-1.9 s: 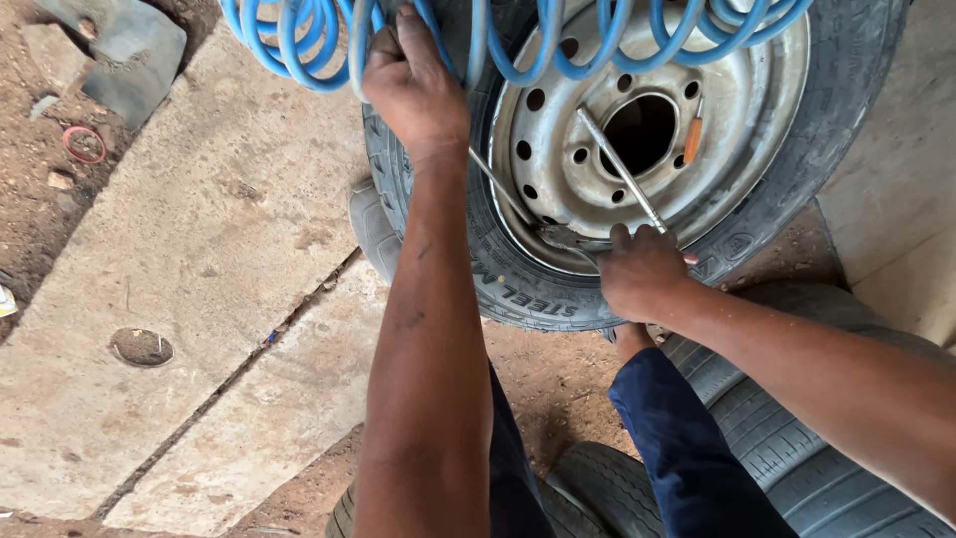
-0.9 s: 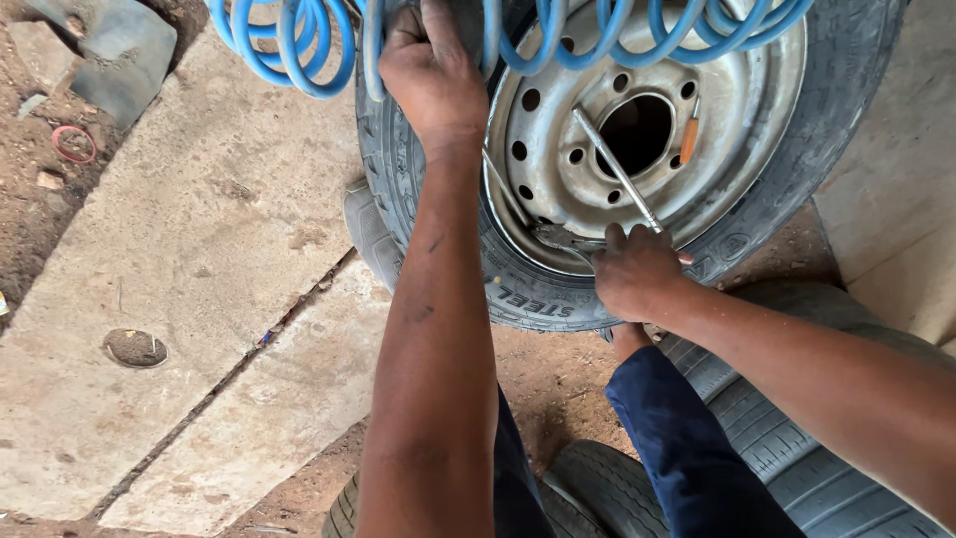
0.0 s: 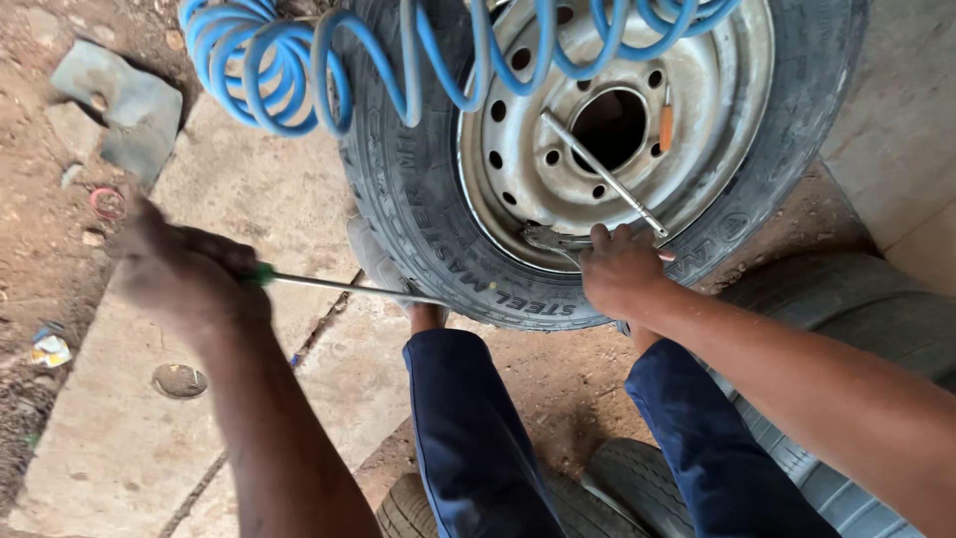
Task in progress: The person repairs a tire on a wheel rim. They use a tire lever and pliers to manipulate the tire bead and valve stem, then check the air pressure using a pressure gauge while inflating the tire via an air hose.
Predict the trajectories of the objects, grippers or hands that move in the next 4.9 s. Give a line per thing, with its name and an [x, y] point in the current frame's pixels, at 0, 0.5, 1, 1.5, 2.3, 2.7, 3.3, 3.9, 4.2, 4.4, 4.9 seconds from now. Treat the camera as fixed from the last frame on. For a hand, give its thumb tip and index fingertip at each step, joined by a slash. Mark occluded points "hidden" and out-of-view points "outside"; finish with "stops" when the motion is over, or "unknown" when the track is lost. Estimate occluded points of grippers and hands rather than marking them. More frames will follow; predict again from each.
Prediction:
green-handled screwdriver: [306, 281] [493, 279] [486, 200] stops
red-handled pliers: [568, 245] [556, 241] [718, 216] [695, 133] [805, 95] [758, 74] [724, 95] [773, 147] [749, 184] [675, 191] [597, 153]
green-handled needle-nose pliers: hidden hidden hidden hidden hidden hidden hidden outside [888, 73] [599, 177] [525, 219]
left hand: [137, 196]/[189, 243] [425, 234]/[421, 251] [519, 240]/[498, 229] outside unknown
right hand: [598, 278]/[605, 261] [582, 270]/[586, 250] [736, 242]/[720, 226] [703, 202]/[699, 184] [786, 174]/[797, 116] [769, 158]/[779, 99] [752, 165]/[744, 133] [756, 212]/[751, 181] [761, 238]/[759, 208] [677, 234]/[675, 211] [617, 197]/[621, 168]

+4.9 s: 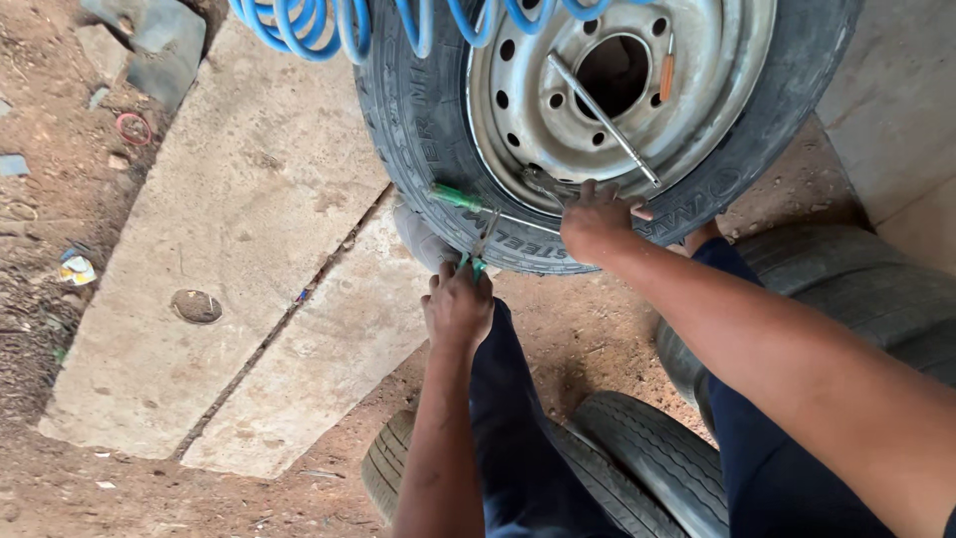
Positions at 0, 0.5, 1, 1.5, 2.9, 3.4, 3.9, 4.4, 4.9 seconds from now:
red-handled pliers: [559, 191] [569, 212] [571, 225] [568, 223] [567, 220] [567, 217] [564, 218] [561, 220] [575, 224]
green-handled needle-nose pliers: [480, 251] [493, 249] [509, 232] [516, 224] [518, 229] [517, 221] [517, 220] [518, 224] [529, 221]
left hand: [483, 274]/[472, 272] [481, 266]/[480, 267] [514, 247]/[492, 241] [512, 257]/[491, 251] [518, 264]/[497, 238] [525, 264]/[505, 246] [522, 258]/[507, 246] [538, 254]/[514, 237] [535, 251]/[519, 244]
right hand: [577, 232]/[583, 205] [602, 242]/[600, 225] [598, 254]/[599, 245] [599, 258]/[604, 248] [595, 258]/[599, 248] [606, 253]/[604, 235] [602, 251]/[600, 233] [594, 252]/[595, 230] [612, 257]/[615, 248]

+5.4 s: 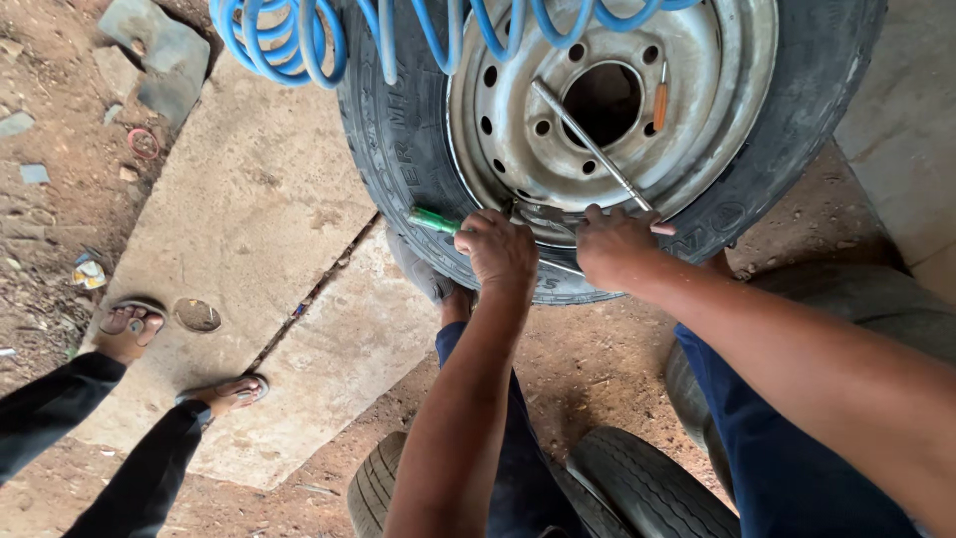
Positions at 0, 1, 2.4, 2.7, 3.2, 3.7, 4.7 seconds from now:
red-handled pliers: [568, 220] [551, 212] [549, 214] [554, 216] [556, 215] [546, 212] [606, 253]
left hand: [508, 244]/[491, 251] [509, 244]/[492, 252] [503, 245]/[485, 243] [504, 237]/[482, 222] [486, 241]/[472, 233] [492, 238]/[474, 233] [488, 247]/[476, 239]
right hand: [598, 258]/[597, 235] [584, 259]/[586, 235] [580, 245]/[587, 234] [581, 250]/[588, 238] [585, 247]/[598, 227] [575, 246]/[581, 214] [631, 134]/[644, 123]

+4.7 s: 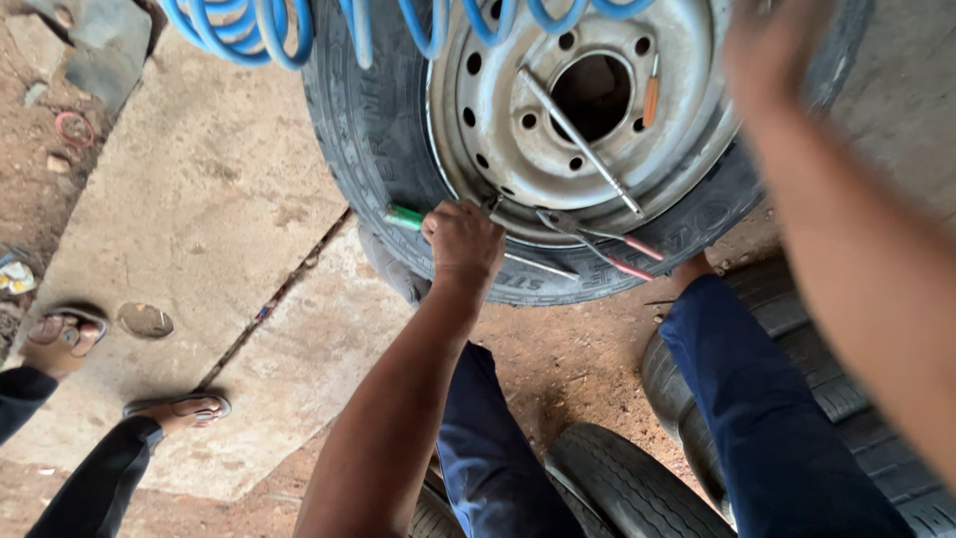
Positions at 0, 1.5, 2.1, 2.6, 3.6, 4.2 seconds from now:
blue coiled air hose with inflator: [424, 30] [442, 162] stops
left hand: [472, 238]/[460, 229] [486, 218]/[478, 212] [485, 222]/[477, 216] [480, 225]/[473, 218] [473, 223]/[469, 213] [483, 217]/[478, 201]
right hand: [620, 121]/[634, 109] [643, 280]/[638, 250] [617, 223]/[624, 221] [582, 212]/[618, 226] [595, 208]/[613, 199] [594, 213]/[623, 218]

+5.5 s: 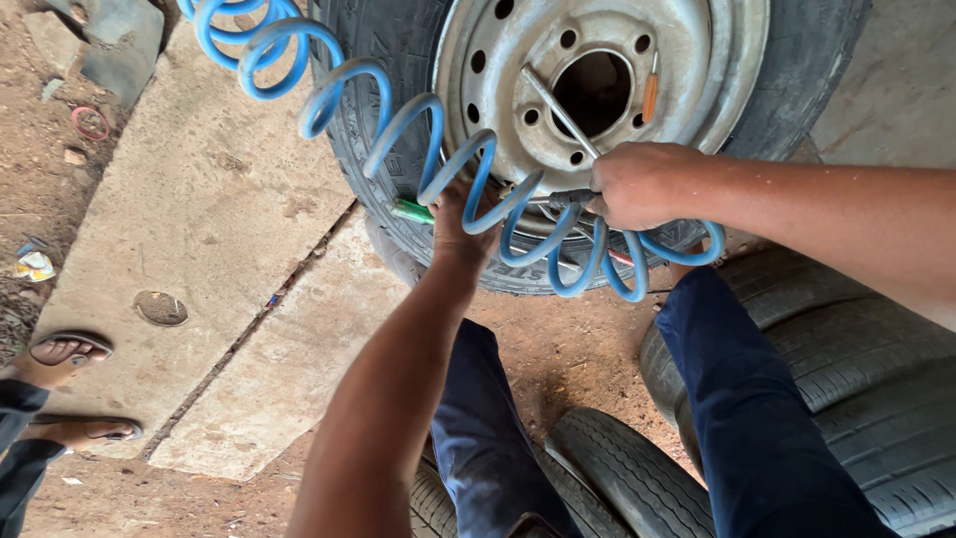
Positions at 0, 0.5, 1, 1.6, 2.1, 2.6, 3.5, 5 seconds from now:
left hand: [480, 215]/[464, 198] [477, 212]/[463, 199] [482, 211]/[465, 194] [478, 205]/[465, 177] [471, 210]/[469, 191] [478, 199]/[475, 179] [481, 201]/[478, 198] [479, 200]/[475, 198]
right hand: [593, 212]/[617, 211] [596, 211]/[616, 206] [596, 212]/[623, 210] [595, 222]/[621, 219] [598, 226]/[626, 227] [601, 222]/[628, 225] [607, 231]/[627, 228] [612, 235]/[630, 230]

